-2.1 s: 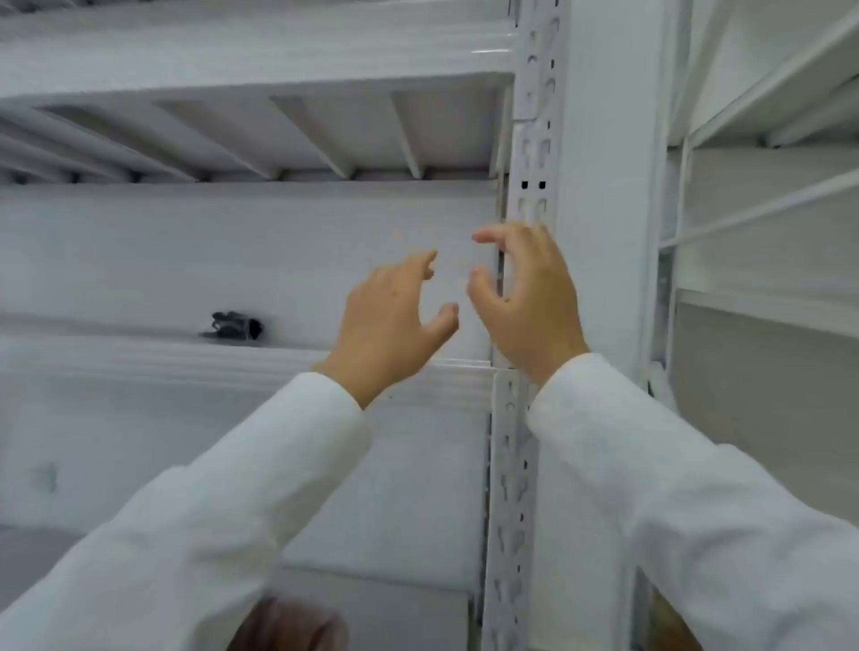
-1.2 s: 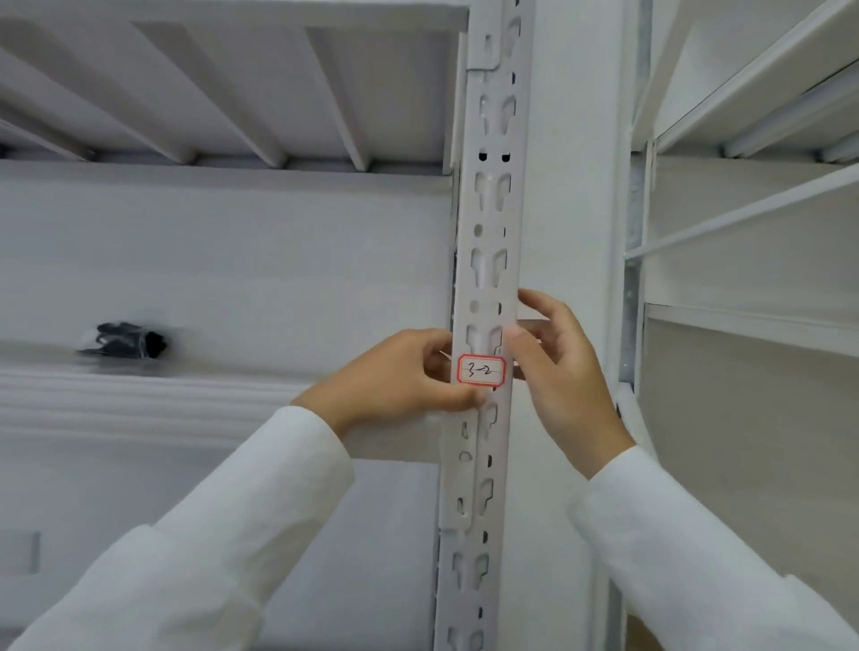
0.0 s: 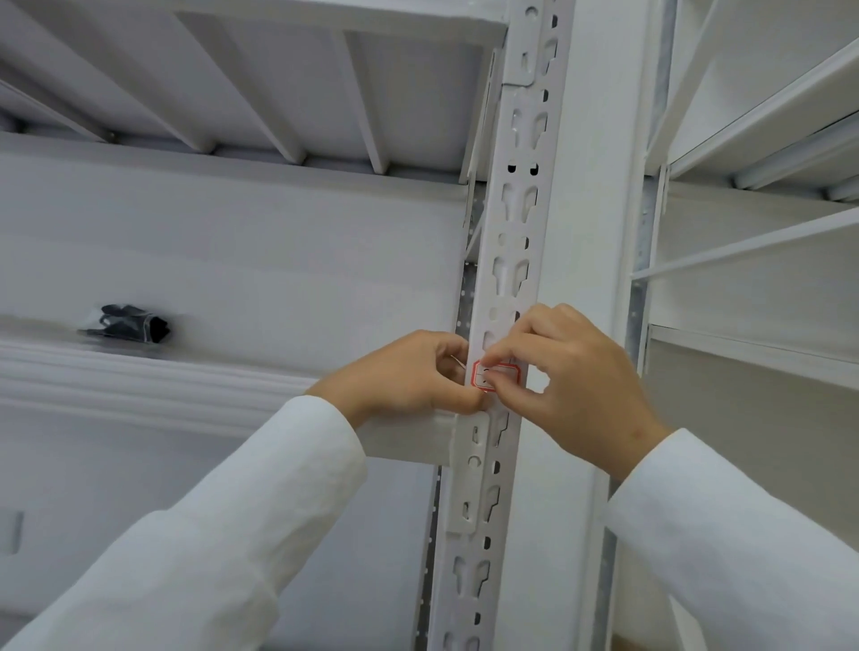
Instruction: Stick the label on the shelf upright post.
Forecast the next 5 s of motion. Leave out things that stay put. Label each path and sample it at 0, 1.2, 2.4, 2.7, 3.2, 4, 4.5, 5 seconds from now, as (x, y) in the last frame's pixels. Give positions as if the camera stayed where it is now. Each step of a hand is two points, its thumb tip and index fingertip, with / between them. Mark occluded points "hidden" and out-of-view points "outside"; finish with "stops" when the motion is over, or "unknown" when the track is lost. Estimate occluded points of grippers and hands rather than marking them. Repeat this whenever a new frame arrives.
left hand: (490, 405)/(485, 390) (491, 404)/(489, 381) (489, 404)/(492, 384) (488, 404)/(490, 384) (460, 352)/(466, 340) (528, 374)/(483, 328) (520, 368)/(477, 340) (529, 370)/(475, 306)
right hand: (493, 365)/(486, 367) (520, 367)/(508, 373) (510, 382)/(510, 365) (511, 379)/(513, 370) (511, 347)/(489, 339) (520, 369)/(495, 362) (519, 367)/(491, 355) (518, 365)/(489, 358)

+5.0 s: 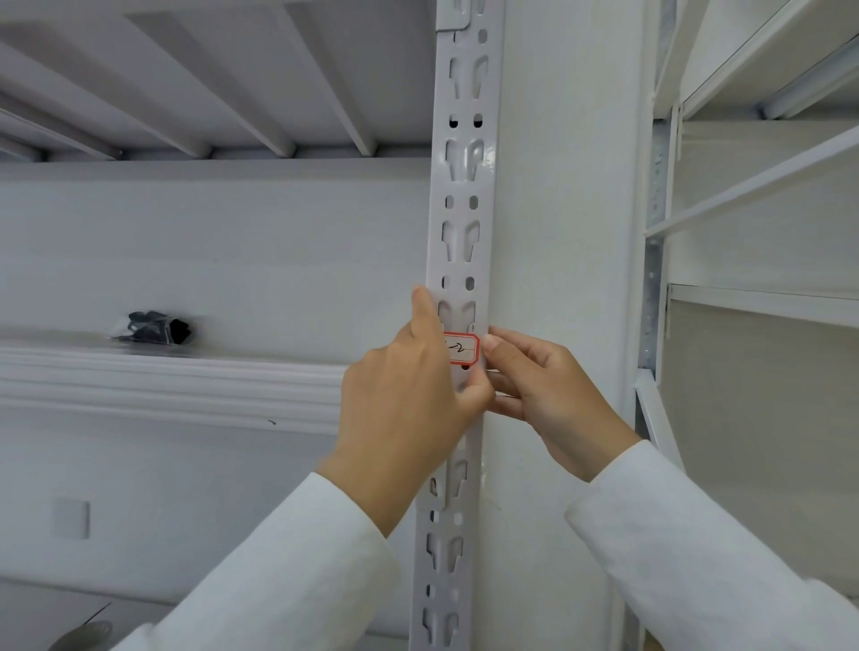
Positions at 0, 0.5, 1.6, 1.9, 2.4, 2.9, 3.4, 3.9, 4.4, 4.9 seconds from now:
left hand: (487, 339)/(428, 277) (471, 335)/(426, 275) (479, 343)/(420, 257) (476, 334)/(423, 270) (469, 332)/(422, 275) (481, 338)/(429, 275) (469, 330)/(421, 279) (482, 331)/(426, 276) (474, 329)/(422, 288) (466, 329)/(419, 291)

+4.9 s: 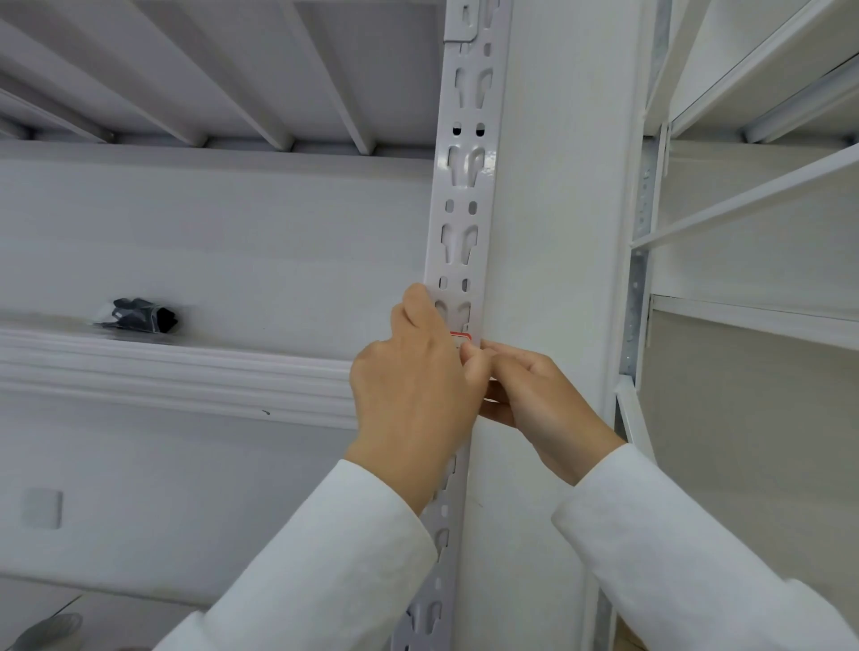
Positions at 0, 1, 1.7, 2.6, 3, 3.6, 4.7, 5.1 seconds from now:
left hand: (461, 328)/(417, 290) (455, 332)/(415, 291) (455, 345)/(414, 280) (451, 350)/(415, 282) (437, 350)/(430, 297) (407, 356)/(435, 306) (414, 358)/(435, 309) (416, 357)/(435, 310)
right hand: (475, 351)/(442, 344) (474, 353)/(431, 349) (477, 366)/(434, 354) (472, 365)/(430, 351) (474, 355)/(439, 338) (459, 341)/(458, 330) (458, 310)/(476, 335) (474, 342)/(477, 329)

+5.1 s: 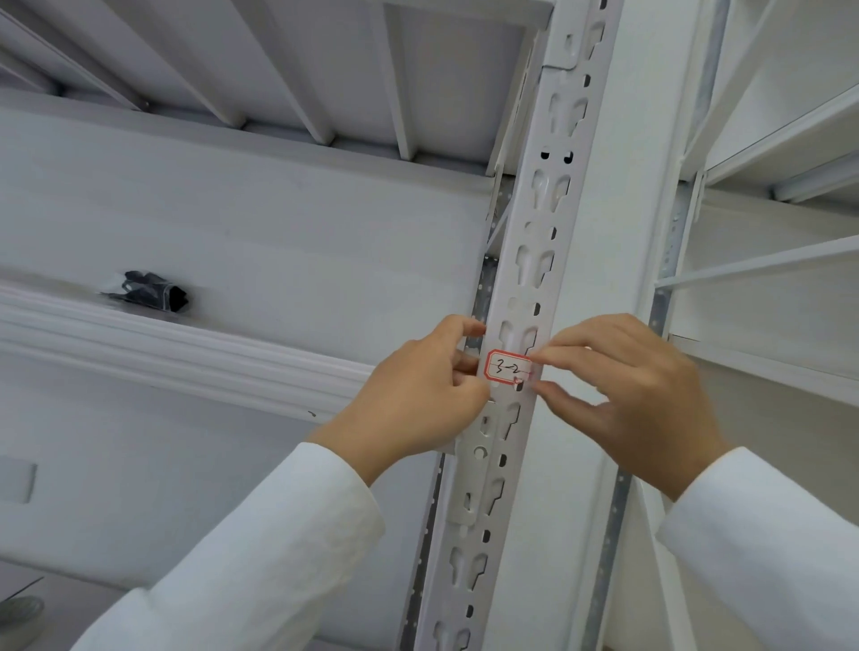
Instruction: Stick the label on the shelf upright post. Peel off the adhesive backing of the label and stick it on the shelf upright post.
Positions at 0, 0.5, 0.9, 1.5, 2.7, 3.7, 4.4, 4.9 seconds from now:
left hand: (477, 375)/(496, 329) (477, 376)/(494, 327) (478, 377)/(497, 330) (493, 366)/(496, 327) (87, 630)/(109, 620) (520, 412)/(481, 352) (515, 401)/(471, 384) (511, 401)/(471, 379)
right hand: (538, 367)/(541, 354) (523, 352)/(536, 368) (546, 335)/(549, 349) (565, 363)/(564, 391) (169, 557)/(160, 576) (509, 368)/(511, 318) (500, 363)/(500, 327) (498, 361)/(504, 348)

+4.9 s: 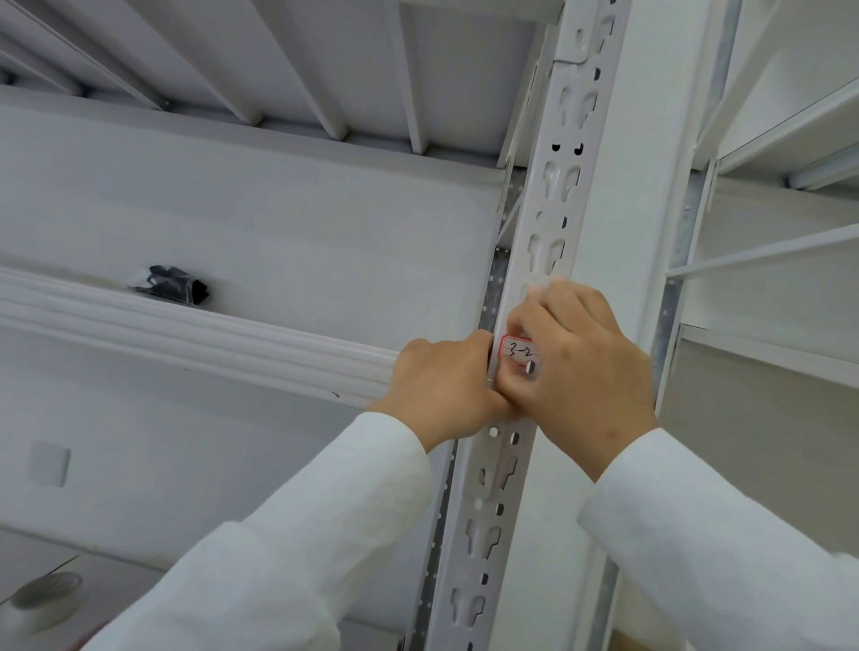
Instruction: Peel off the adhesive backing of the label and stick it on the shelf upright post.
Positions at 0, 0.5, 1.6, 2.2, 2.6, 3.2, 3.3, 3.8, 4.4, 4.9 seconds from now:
right hand: (512, 345)/(518, 333) (514, 343)/(521, 331) (520, 334)/(528, 330) (512, 346)/(520, 359) (517, 336)/(518, 348) (513, 337)/(519, 353) (515, 340)/(521, 356) (503, 340)/(520, 346) (516, 339)/(524, 356) (518, 342)/(528, 359)

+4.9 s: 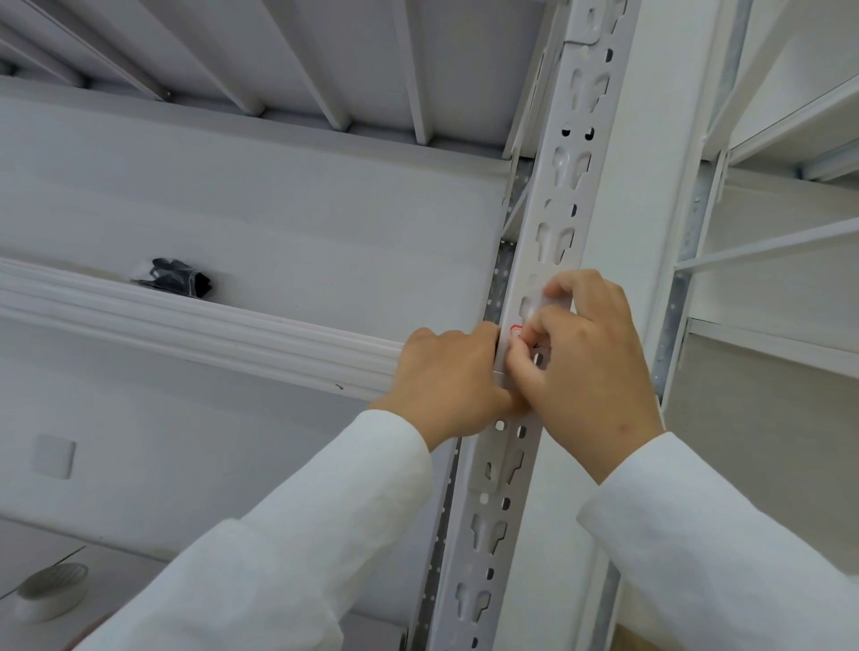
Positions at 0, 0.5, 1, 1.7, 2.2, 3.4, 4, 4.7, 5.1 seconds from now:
red-bordered white label marked 3-2: (525, 337) (531, 337) (536, 338) (535, 341) (531, 344) (532, 343) (502, 385) (167, 563) outside
left hand: (528, 377)/(490, 355) (527, 381)/(489, 356) (539, 380)/(497, 350) (535, 381)/(485, 358) (541, 377)/(492, 351) (541, 377)/(489, 353) (473, 393)/(472, 381) (170, 552)/(165, 566) (88, 650)/outside
right hand: (524, 333)/(534, 350) (526, 344)/(538, 352) (512, 319)/(529, 330) (529, 342)/(542, 356) (545, 328)/(531, 313) (535, 337)/(531, 320) (516, 377)/(508, 384) (175, 556)/(162, 562) outside

